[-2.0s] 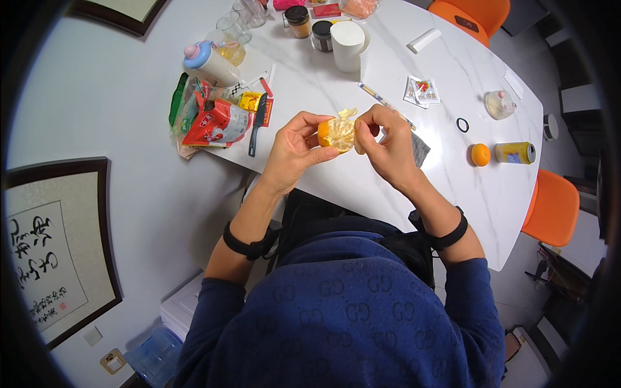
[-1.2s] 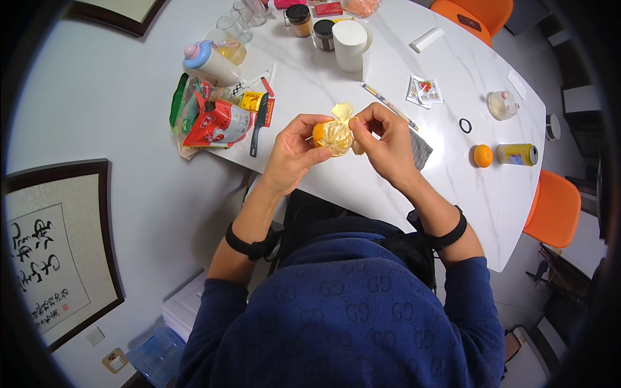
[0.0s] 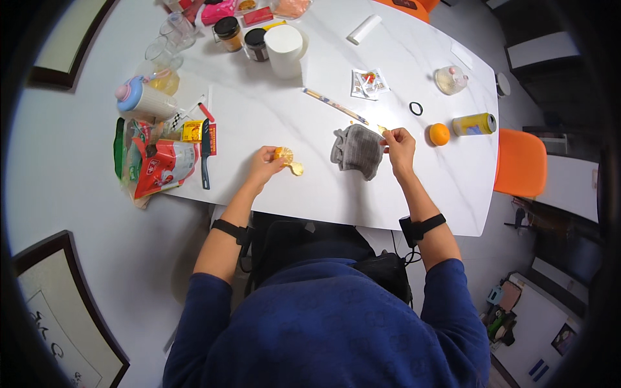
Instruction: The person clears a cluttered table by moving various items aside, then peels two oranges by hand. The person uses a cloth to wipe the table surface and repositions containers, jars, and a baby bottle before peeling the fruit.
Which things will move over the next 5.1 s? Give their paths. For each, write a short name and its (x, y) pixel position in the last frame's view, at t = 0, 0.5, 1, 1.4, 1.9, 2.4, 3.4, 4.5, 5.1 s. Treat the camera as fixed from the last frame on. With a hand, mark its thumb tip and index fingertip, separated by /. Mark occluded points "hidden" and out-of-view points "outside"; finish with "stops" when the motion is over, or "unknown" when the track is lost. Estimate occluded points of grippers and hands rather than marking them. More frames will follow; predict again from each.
partly peeled orange: (282, 155) (280, 156) (281, 154) (288, 146) (289, 145) (288, 147) (292, 145) (331, 146) (330, 150)
small scrap of orange peel: (382, 130) (360, 122) (373, 119) (384, 117) (460, 167) (481, 109) stops
left hand: (283, 158)/(279, 150) (283, 157)/(272, 147) (292, 158)/(277, 147) (297, 152)/(286, 138) (295, 153)/(286, 137) (295, 156)/(280, 134) (300, 148)/(287, 137) (344, 160)/(336, 138) (341, 163)/(339, 142)
right hand: (385, 131)/(387, 137) (357, 121)/(359, 119) (351, 120)/(352, 115) (385, 120)/(382, 114) (457, 163)/(457, 160) (482, 143)/(485, 143) (491, 139)/(494, 137) (346, 146)/(349, 142) (346, 151)/(351, 147)

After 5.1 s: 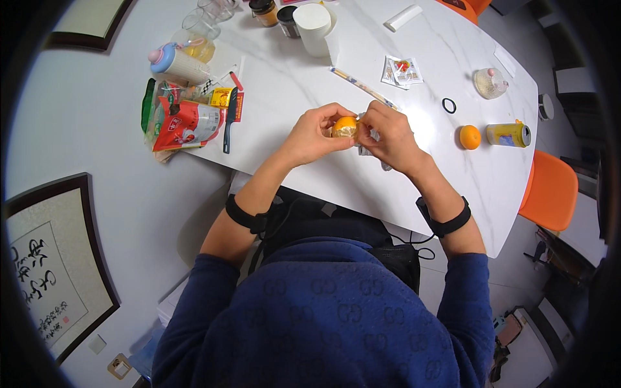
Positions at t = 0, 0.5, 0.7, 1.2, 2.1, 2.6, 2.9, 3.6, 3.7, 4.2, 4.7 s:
partly peeled orange: (344, 128) (343, 126) (343, 124) (339, 118) (338, 121) (339, 121) (339, 117) (336, 120) (336, 120) (334, 111) (335, 115)
bunch of orange peel pieces: hidden hidden hidden (358, 108) (365, 122) (367, 124) (367, 125) (370, 127) (372, 126) (366, 120) (369, 122)
left hand: (354, 144)/(356, 122) (352, 141)/(350, 115) (351, 141)/(350, 113) (349, 135)/(344, 104) (343, 136)/(338, 105) (345, 137)/(339, 106) (342, 133)/(337, 102) (338, 136)/(335, 105) (335, 134)/(334, 105) (333, 123)/(332, 93) (336, 128)/(331, 100)
right hand: (360, 132)/(366, 128) (357, 121)/(363, 119) (362, 115)/(367, 117) (351, 117)/(355, 114) (352, 119)/(354, 122) (357, 121)/(359, 125) (358, 115)/(360, 121) (354, 122)/(355, 126) (355, 122)/(356, 126) (347, 118)/(351, 123) (353, 121)/(356, 126)

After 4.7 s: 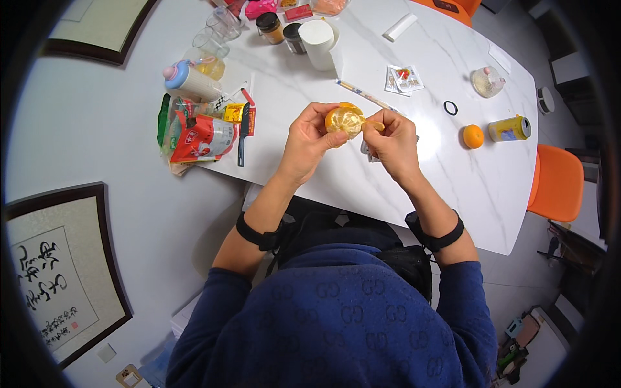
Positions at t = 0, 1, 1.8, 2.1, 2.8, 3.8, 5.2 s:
partly peeled orange: (344, 121) (336, 121) (334, 122) (336, 127) (335, 130) (331, 132) (341, 124)
bunch of orange peel pieces: (376, 126) (361, 131) (374, 121) (363, 136) (364, 132) hidden hidden
left hand: (345, 133)/(339, 108) (348, 128)/(341, 109) (343, 130)/(339, 108) (346, 139)/(332, 110) (344, 141)/(334, 115) (339, 145)/(337, 113) (342, 139)/(327, 103)
right hand: (361, 126)/(364, 131) (349, 128)/(359, 124) (368, 120)/(362, 120) (345, 133)/(349, 122) (352, 131)/(355, 133) (360, 121)/(354, 118) (357, 123)/(361, 125)

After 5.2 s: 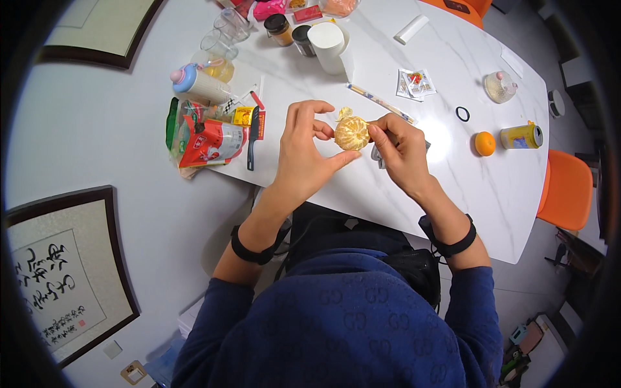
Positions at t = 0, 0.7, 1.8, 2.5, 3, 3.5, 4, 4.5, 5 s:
partly peeled orange: (351, 134) (343, 140) (344, 145) (347, 149) (351, 151) (385, 133) (421, 155) (404, 150) (374, 152)
bunch of orange peel pieces: hidden (389, 136) (370, 153) (368, 159) (393, 144) hidden hidden hidden hidden
left hand: (352, 149)/(337, 112) (350, 150)/(343, 124) (347, 158)/(350, 132) (346, 164)/(354, 138) (347, 164)/(355, 139) (377, 136)/(385, 119) (427, 160)/(429, 148) (405, 160)/(410, 144) (386, 172)/(382, 149)
right hand: (367, 132)/(371, 134) (363, 129)/(368, 134) (370, 147)/(369, 139) (371, 151)/(374, 144) (373, 146)/(371, 141) (400, 148)/(408, 146) (422, 176)/(431, 173) (404, 171)/(414, 166) (388, 165)/(398, 162)

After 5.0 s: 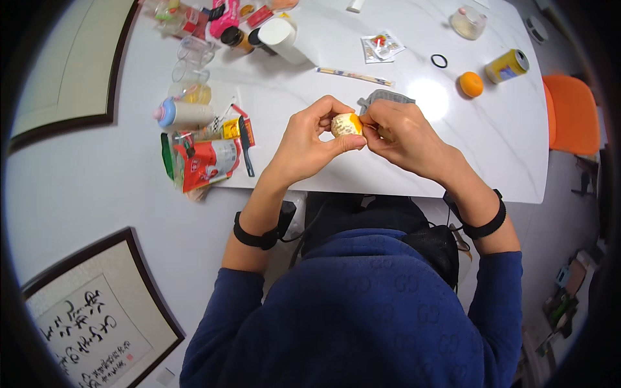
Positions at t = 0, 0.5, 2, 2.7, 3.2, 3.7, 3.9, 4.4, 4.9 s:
partly peeled orange: (346, 126) (325, 121) (317, 134) (316, 126) (313, 128) (310, 124) (302, 118) (304, 113) (304, 108)
bunch of orange peel pieces: hidden (366, 114) hidden hidden hidden (359, 109) (344, 120) (345, 110) (351, 109)
left hand: (365, 143)/(356, 121) (342, 137)/(331, 108) (332, 149)/(325, 118) (331, 140)/(326, 109) (330, 143)/(322, 111) (324, 140)/(314, 105) (318, 135)/(304, 96) (320, 128)/(300, 98) (322, 120)/(296, 95)
right hand: (365, 135)/(375, 129) (338, 124)/(343, 111) (337, 133)/(339, 128) (337, 123)/(342, 120) (332, 128)/(338, 122) (332, 108)/(340, 111) (322, 111)/(332, 113) (326, 118)/(334, 117) (330, 114)/(339, 106)

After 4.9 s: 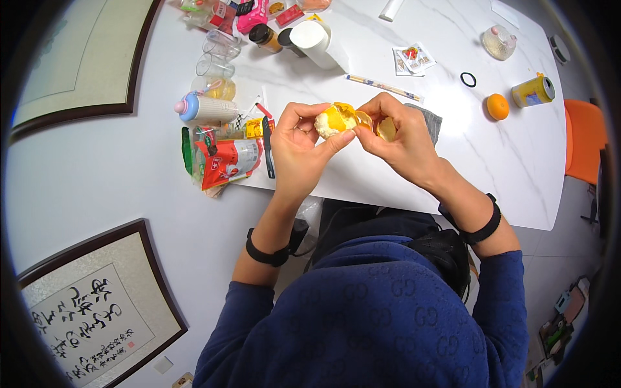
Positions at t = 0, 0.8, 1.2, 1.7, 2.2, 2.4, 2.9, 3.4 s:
partly peeled orange: (335, 121) (339, 128) (342, 129) (334, 131) (336, 141) (335, 140) (334, 142) (333, 153)
bunch of orange peel pieces: (380, 127) (368, 122) (372, 102) (362, 115) (368, 128) (371, 116) (354, 130) hidden
left hand: (352, 135)/(328, 108) (352, 139)/(330, 113) (336, 134)/(336, 109) (343, 137)/(337, 106) (346, 153)/(341, 115) (337, 149)/(338, 113) (342, 152)/(331, 124) (343, 162)/(335, 141)
right hand: (360, 130)/(370, 123) (363, 127)/(369, 122) (365, 111)/(366, 106) (352, 130)/(357, 127) (358, 136)/(363, 133) (360, 122)/(359, 128) (356, 124)/(341, 118) (350, 153)/(355, 145)

